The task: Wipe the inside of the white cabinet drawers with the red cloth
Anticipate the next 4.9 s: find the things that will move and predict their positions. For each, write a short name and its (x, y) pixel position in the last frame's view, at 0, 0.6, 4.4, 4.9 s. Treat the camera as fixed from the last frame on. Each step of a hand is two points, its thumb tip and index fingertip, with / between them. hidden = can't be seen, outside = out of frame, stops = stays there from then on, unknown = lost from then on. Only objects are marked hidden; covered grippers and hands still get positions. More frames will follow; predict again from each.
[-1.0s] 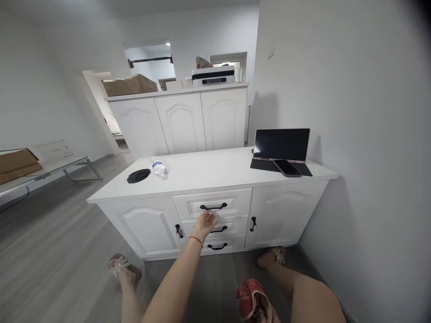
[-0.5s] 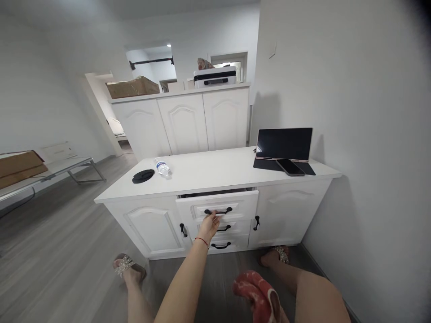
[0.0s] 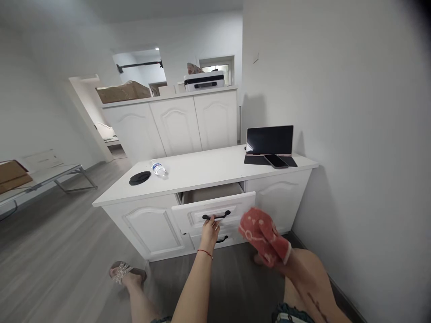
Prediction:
red cloth: (263, 235) (242, 199) hidden (199, 203)
white drawer with black handle: (215, 213) (218, 223) (219, 239) (217, 225)
left hand: (216, 214)/(212, 218) (218, 224)/(214, 232) (218, 243)/(220, 245) (215, 229)/(215, 237)
right hand: (264, 239)/(261, 245) (241, 195)/(240, 193) unknown

